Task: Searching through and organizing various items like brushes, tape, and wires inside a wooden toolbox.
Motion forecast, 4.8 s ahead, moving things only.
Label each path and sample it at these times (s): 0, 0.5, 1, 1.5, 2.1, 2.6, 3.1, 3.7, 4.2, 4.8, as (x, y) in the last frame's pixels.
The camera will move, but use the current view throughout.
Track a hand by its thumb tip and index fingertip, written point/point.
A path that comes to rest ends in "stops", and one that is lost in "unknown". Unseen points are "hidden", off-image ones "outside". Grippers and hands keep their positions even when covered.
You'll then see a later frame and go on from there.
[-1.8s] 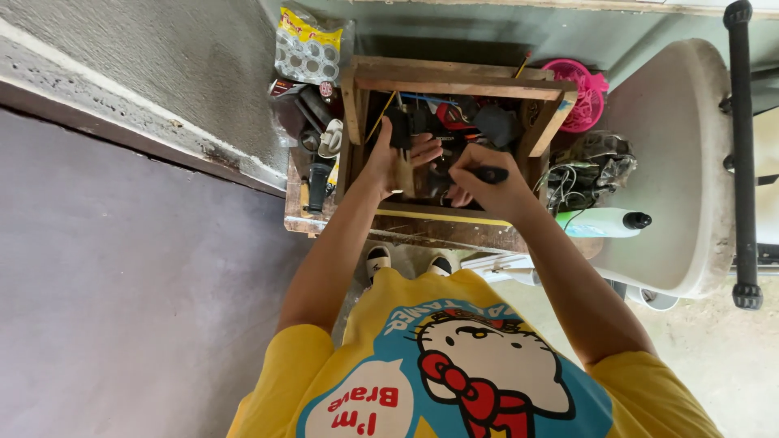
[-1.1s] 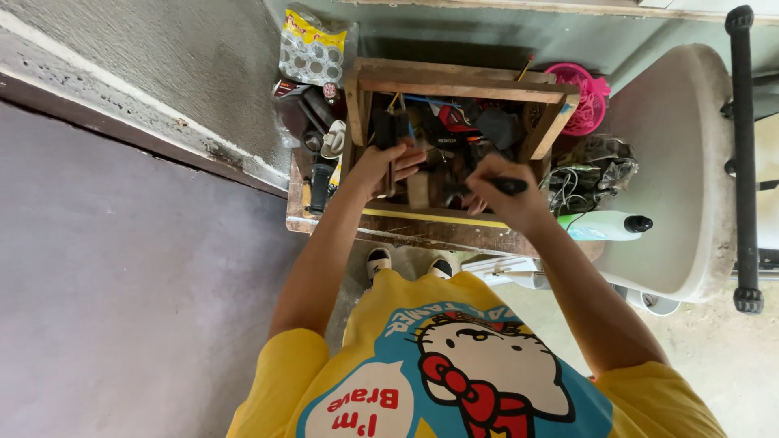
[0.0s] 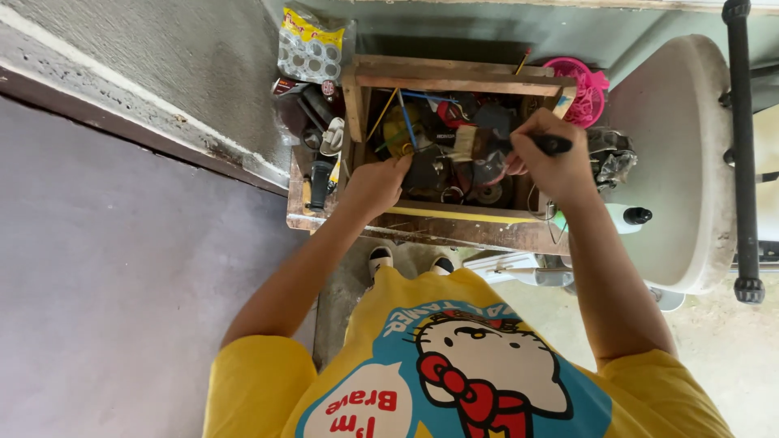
wide paintbrush with black handle: (502, 144) (482, 153) (476, 146) (452, 181) (471, 181) (411, 201) (370, 186) (442, 149) (500, 150) (580, 146)
metal hex keys with black grips: (416, 173) (421, 186) (397, 154) (383, 137) (359, 144) (360, 163) (330, 173) (314, 153) (330, 163) (334, 158)
left hand: (395, 184)/(409, 156) (405, 173)/(417, 167) (411, 166)/(421, 149) (392, 127)/(411, 112) (358, 131)/(375, 118) (358, 151)/(373, 144) (330, 158)/(339, 157) (324, 148)/(328, 154) (332, 168)/(323, 161) (410, 124)/(403, 108)
right hand: (517, 139)/(512, 140) (499, 148)/(494, 149) (491, 153)/(486, 151) (459, 187)/(459, 185) (484, 178)/(478, 179) (398, 217)/(412, 204) (363, 201)/(379, 200) (435, 160)/(447, 166) (501, 155)/(505, 162) (589, 164)/(586, 161)

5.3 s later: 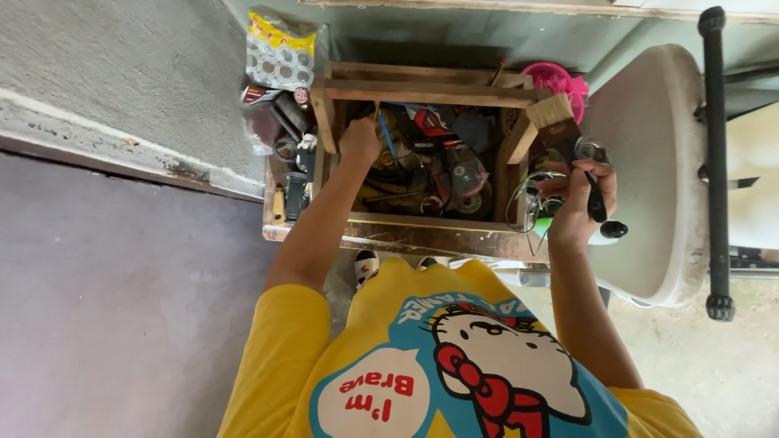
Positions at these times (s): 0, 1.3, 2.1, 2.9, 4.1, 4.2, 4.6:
wide paintbrush with black handle: (571, 153) (515, 151) (530, 164) (552, 171) (592, 173) (594, 175) (587, 172)
bunch of pencils and thin brushes: (381, 124) (377, 127) (389, 126) (424, 124) hidden hidden (431, 116)
left hand: (371, 140)/(372, 145) (373, 138)/(367, 153) (390, 124)/(371, 112) (427, 141)/(414, 133) (445, 101)/(444, 111) (449, 91)/(440, 84) (408, 114)/(406, 108)
right hand: (580, 171)/(579, 168) (528, 169)/(525, 166) (542, 181)/(539, 176) (561, 187)/(559, 186) (600, 189)/(597, 185) (603, 192)/(600, 188) (596, 189)/(595, 184)

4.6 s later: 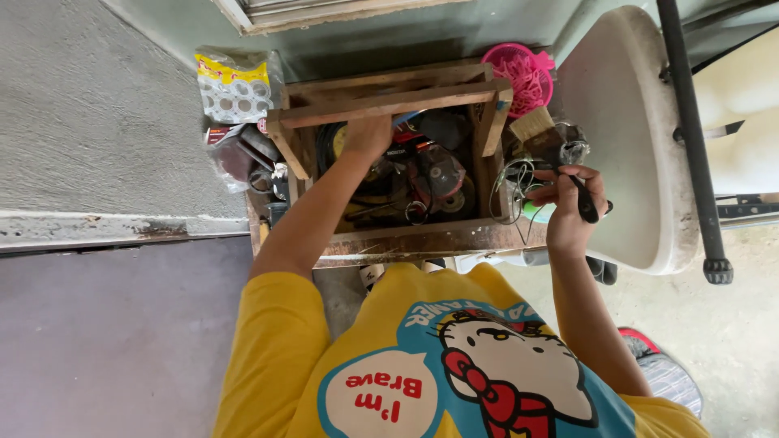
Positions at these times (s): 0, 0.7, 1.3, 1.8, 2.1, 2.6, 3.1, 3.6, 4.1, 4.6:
wide paintbrush with black handle: (554, 161) (545, 159) (532, 174) (464, 193) (446, 211) (471, 152) (409, 265) (398, 252) (382, 239) (392, 255)
bunch of pencils and thin brushes: (399, 119) (361, 104) (372, 139) (385, 215) (381, 214) (375, 214) (350, 191) (341, 189) (327, 176) (324, 173)
left hand: (374, 123)/(370, 117) (351, 135)/(349, 133) (368, 140)/(369, 134) (378, 178)/(417, 223) (372, 194)/(410, 222) (375, 200)/(409, 226) (353, 174)/(369, 166) (340, 167)/(352, 183) (327, 157)/(348, 162) (323, 156)/(348, 158)
right hand: (565, 177)/(564, 172) (553, 176)/(551, 171) (545, 190)/(547, 183) (484, 194)/(473, 189) (463, 211)/(452, 207) (487, 166)/(483, 153) (411, 270)/(407, 261) (409, 265)/(399, 261) (390, 259)/(380, 253) (393, 273)/(389, 267)

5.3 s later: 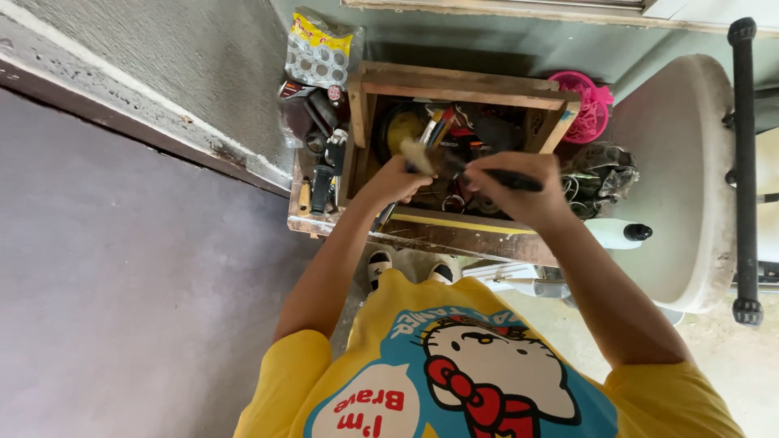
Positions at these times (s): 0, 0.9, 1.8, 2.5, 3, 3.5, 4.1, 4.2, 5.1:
wide paintbrush with black handle: (465, 168) (446, 156) (470, 155) (571, 160) (640, 173) (602, 173) (491, 167) (470, 178) (519, 165)
bunch of pencils and thin brushes: (416, 158) (314, 158) (318, 161) stops
red and black work glove: (460, 122) (460, 122) (460, 122) (460, 122) (461, 122) (454, 136) (416, 162) (422, 157) (433, 177)
left hand: (427, 182)/(435, 174) (327, 148)/(322, 158) (322, 159)/(302, 142) (425, 144)/(428, 142) (458, 134)/(451, 131) (457, 124)/(440, 121) (409, 155)/(407, 153) (400, 153)/(400, 153) (411, 180)/(403, 174)
right hand: (468, 176)/(469, 171) (455, 157)/(454, 157) (485, 158)/(487, 159) (588, 167)/(588, 169) (660, 181)/(653, 183) (624, 174)/(616, 176) (495, 165)/(495, 167) (478, 176)/(478, 177) (524, 160)/(524, 166)

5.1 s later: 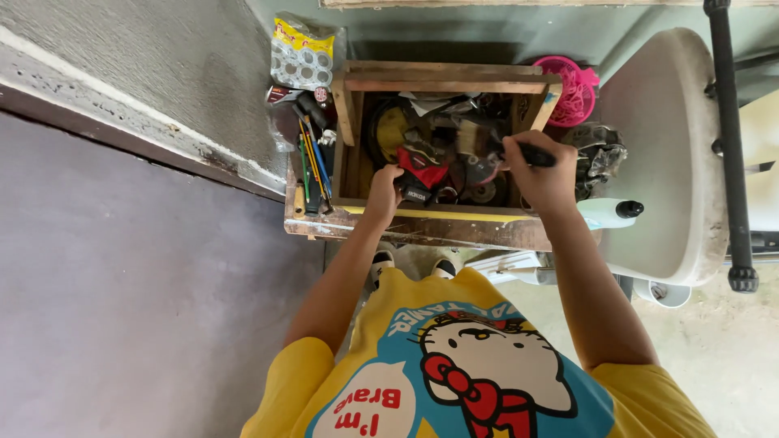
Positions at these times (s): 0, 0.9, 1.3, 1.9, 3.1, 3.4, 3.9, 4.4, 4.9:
wide paintbrush with black handle: (502, 146) (508, 169) (488, 161) (457, 163) (466, 156) (500, 137) (509, 159) (533, 146) (522, 184)
red and black work glove: (424, 168) (423, 172) (414, 187) (395, 176) (413, 183) (404, 177) (461, 164) (446, 158) (425, 148)
left hand: (402, 172)/(395, 168) (410, 172)/(398, 181) (407, 167)/(413, 178) (377, 140)/(368, 154) (396, 152)/(406, 163) (393, 155)/(397, 155) (462, 209)/(417, 143) (428, 176)/(426, 168) (395, 148)/(412, 155)
right hand: (507, 140)/(506, 146) (526, 163)/(522, 168) (505, 152)/(499, 160) (468, 156)/(467, 161) (478, 151)/(478, 152) (501, 142)/(498, 151) (483, 157)/(504, 154) (546, 147)/(530, 153) (536, 183)/(523, 178)

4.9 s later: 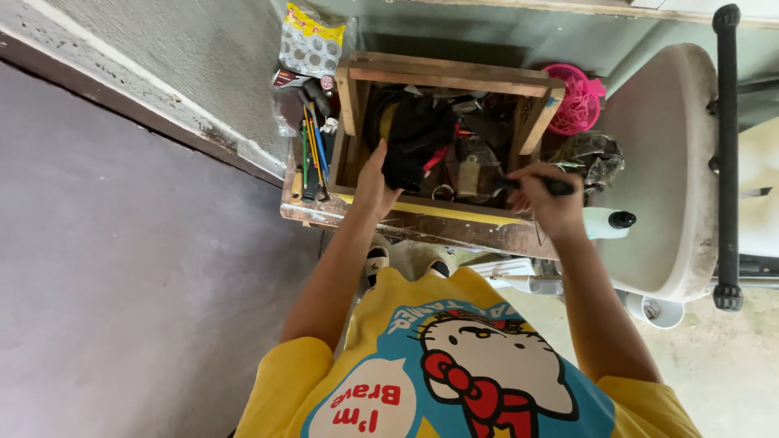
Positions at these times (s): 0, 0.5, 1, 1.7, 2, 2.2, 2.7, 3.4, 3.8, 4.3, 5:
wide paintbrush with black handle: (509, 183) (504, 147) (446, 156) (447, 144) (411, 139) (444, 128) (433, 164) (500, 161) (511, 155) (448, 159) (449, 132)
red and black work glove: (419, 141) (423, 163) (399, 170) (381, 153) (378, 161) (375, 155) (389, 170) (417, 158) (416, 156) (398, 166) (384, 162)
left hand: (387, 138)/(404, 146) (394, 153)/(395, 158) (368, 151)/(366, 154) (345, 131)/(336, 147) (348, 138)/(354, 138) (343, 139)/(350, 137) (367, 140)/(363, 146) (389, 145)/(385, 151) (381, 147)/(375, 157) (369, 149)/(365, 154) (348, 147)/(352, 149)
right hand: (523, 182)/(511, 177) (523, 151)/(507, 148) (454, 161)/(441, 158) (460, 151)/(447, 144) (418, 146)/(406, 142) (459, 129)/(444, 128) (445, 167)/(434, 164) (516, 163)/(502, 161) (526, 160)/(512, 157) (461, 162)/(449, 160) (458, 141)/(446, 137)

